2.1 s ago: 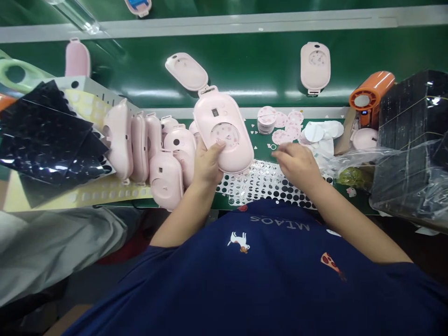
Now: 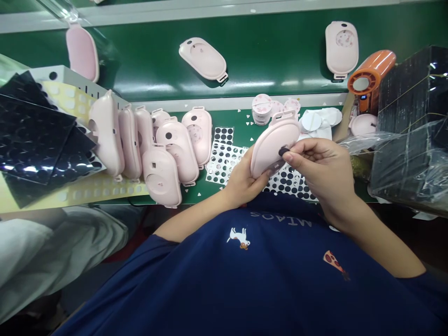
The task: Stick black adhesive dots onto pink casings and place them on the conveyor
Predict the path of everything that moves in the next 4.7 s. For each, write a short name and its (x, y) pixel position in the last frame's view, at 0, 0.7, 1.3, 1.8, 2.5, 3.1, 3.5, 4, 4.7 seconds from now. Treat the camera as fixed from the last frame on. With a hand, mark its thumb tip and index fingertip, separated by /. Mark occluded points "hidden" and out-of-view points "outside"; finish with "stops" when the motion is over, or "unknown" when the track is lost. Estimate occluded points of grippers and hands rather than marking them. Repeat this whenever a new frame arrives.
pink oval casing: (274, 145) (263, 95) (305, 19) stops
pink oval casing: (203, 59) (203, 59) (227, 54) (204, 45) (251, 130) (263, 137) (265, 152) (271, 175) (272, 173)
round pink patterned sticker: (265, 145) (256, 124) (306, 5) stops
round pink patterned sticker: hidden hidden hidden (279, 124) (256, 141) (270, 145) (267, 150) (272, 173) (277, 176)
black adhesive dot: (283, 151) (271, 74) outside stops
left hand: (271, 171)/(267, 142) (255, 121)/(250, 83) (241, 44)/(234, 44) (218, 44)/(218, 39) (245, 134)/(252, 122) (254, 137)/(259, 128) (263, 142)/(272, 133) (275, 178)/(280, 147) (276, 177)/(273, 147)
right hand: (280, 153)/(290, 154) (302, 158)/(307, 126) (296, 182)/(288, 183) (284, 133)/(277, 130) (269, 160)/(259, 144) (270, 161)/(273, 148) (287, 169)/(269, 167) (292, 181)/(273, 183) (283, 172)/(275, 173)

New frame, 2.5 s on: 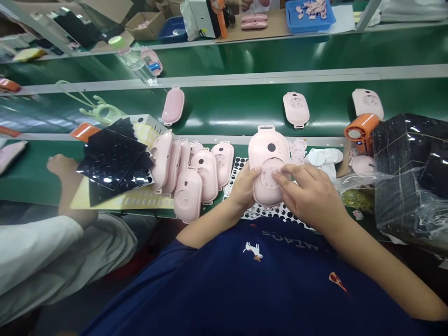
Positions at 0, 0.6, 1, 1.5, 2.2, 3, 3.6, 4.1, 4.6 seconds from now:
pink oval casing: (268, 165) (277, 171) (278, 183) (283, 202) (286, 203) (231, 104) (248, 116) (264, 130) (264, 130)
round pink patterned sticker: (272, 174) (283, 178) (279, 181) (283, 199) (289, 204) (231, 104) (250, 117) (264, 126) (264, 126)
left hand: (262, 167)/(267, 157) (269, 170)/(272, 162) (276, 173)/(282, 167) (285, 202)/(289, 178) (285, 202)/(283, 177) (239, 113)/(232, 102) (252, 140)/(248, 127) (263, 214)/(265, 193) (270, 224)/(267, 198)
right hand: (280, 187)/(272, 175) (281, 188)/(283, 179) (294, 196)/(279, 193) (298, 207)/(282, 208) (291, 199)/(284, 199) (309, 215)/(299, 211) (300, 219)/(293, 212) (307, 213)/(300, 199) (312, 215)/(307, 205)

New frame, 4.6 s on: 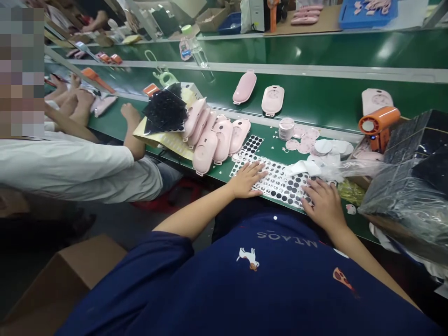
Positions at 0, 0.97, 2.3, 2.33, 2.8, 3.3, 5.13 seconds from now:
small sheet of black dots: (252, 146) (259, 132) (166, 102) stops
large sheet of black dots: (273, 180) (273, 180) (273, 180) (273, 180) (266, 188) (271, 196) (186, 128)
left hand: (262, 195)/(267, 174) (254, 122)/(250, 120) unknown
right hand: (302, 196)/(301, 188) (305, 195)/(303, 192) (305, 197)/(302, 191) (301, 199)/(298, 192) (296, 204)/(284, 196) (305, 192)/(304, 189) (258, 201)/(267, 175)

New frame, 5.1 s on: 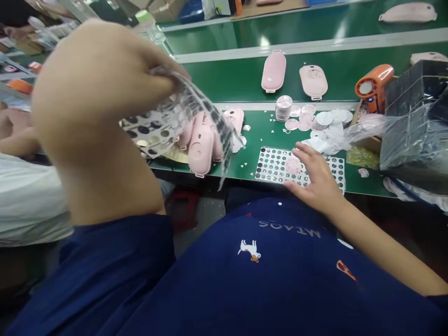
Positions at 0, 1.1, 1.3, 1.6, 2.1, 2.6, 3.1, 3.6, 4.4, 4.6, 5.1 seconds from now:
pink oval casing: (201, 149) (201, 149) (201, 149) (201, 149) (201, 151) (232, 134) (264, 135) (275, 134) (278, 136) (281, 134) (260, 127)
large sheet of black dots: (183, 117) (269, 158) stops
black adhesive dot: hidden hidden hidden hidden hidden hidden hidden (283, 129) (285, 132) (287, 133) (262, 112)
left hand: (180, 50)/(186, 77) (256, 186)/(264, 169) (269, 172)/(269, 160) (284, 177)/(287, 160) (194, 156)/(182, 151) (222, 137)/(228, 129) (260, 142)/(253, 135) (270, 151)/(262, 131) (272, 160)/(264, 133) (274, 157)/(270, 132) (257, 133)/(254, 119)
right hand: (282, 183)/(286, 153) (313, 191)/(308, 182) (313, 181)/(308, 174) (310, 180)/(309, 174) (288, 167)/(284, 164) (292, 161)/(289, 163) (286, 171)/(286, 175) (279, 127)/(289, 127) (277, 124)/(290, 127) (278, 126)/(290, 113) (284, 159)/(281, 160)

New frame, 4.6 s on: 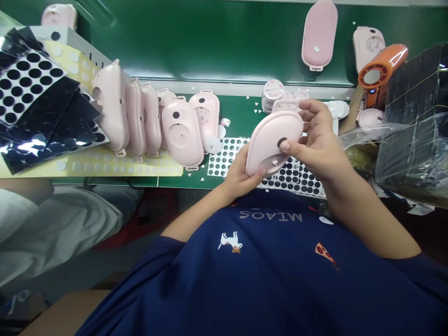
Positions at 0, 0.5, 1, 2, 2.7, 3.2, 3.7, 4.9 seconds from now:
pink oval casing: (274, 143) (245, 124) (246, 132) (257, 152) (250, 35) (267, 36) stops
pink oval casing: (183, 133) (183, 133) (183, 133) (183, 133) (188, 130) (191, 128) hidden (256, 151)
round pink patterned sticker: hidden (282, 117) (282, 116) (254, 155) (251, 26) (269, 26) stops
round pink patterned sticker: hidden hidden hidden hidden hidden (303, 117) (300, 119) (256, 155)
black adhesive dot: (282, 143) (246, 103) (244, 110) (264, 133) (251, 4) (270, 12) stops
left hand: (267, 175)/(260, 141) (242, 137)/(236, 113) (238, 146)/(231, 121) (258, 161)/(253, 140) (244, 47)/(239, 39) (191, 140)/(174, 121) unknown
right hand: (273, 141)/(286, 116) (275, 167)/(272, 165) (285, 124)/(276, 121) (267, 165)/(255, 167) (278, 167)/(273, 165) (277, 164)/(273, 163) (292, 142)/(285, 136) (285, 173)/(261, 168)

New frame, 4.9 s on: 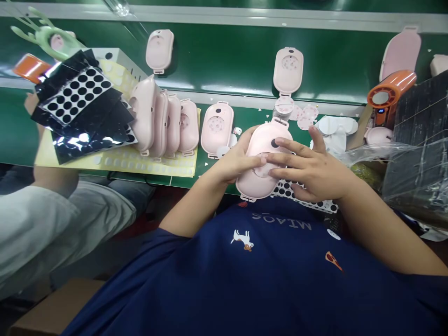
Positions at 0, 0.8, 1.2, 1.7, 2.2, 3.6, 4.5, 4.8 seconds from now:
pink oval casing: (264, 161) (268, 155) (242, 109) (307, 74) stops
pink oval casing: (217, 129) (217, 129) (217, 129) (217, 129) (220, 127) (269, 66) stops
pink oval casing: (160, 49) (160, 49) (160, 49) (160, 49) (160, 49) outside (263, 136) (267, 138)
round pink patterned sticker: (264, 164) (269, 161) (242, 105) (308, 67) stops
left hand: (269, 158)/(269, 126) (267, 157)/(258, 114) (238, 108)/(227, 76) (245, 54)/(241, 41) (224, 132)/(209, 120) (176, 1)/outside (261, 157)/(245, 141) (261, 156)/(246, 143)
right hand: (290, 183)/(268, 177) (277, 167)/(271, 167) (288, 180)/(281, 177) (291, 180)/(284, 178) (288, 180)/(284, 178) (290, 179)/(283, 173) (278, 181)/(274, 183) (279, 182)/(275, 182)

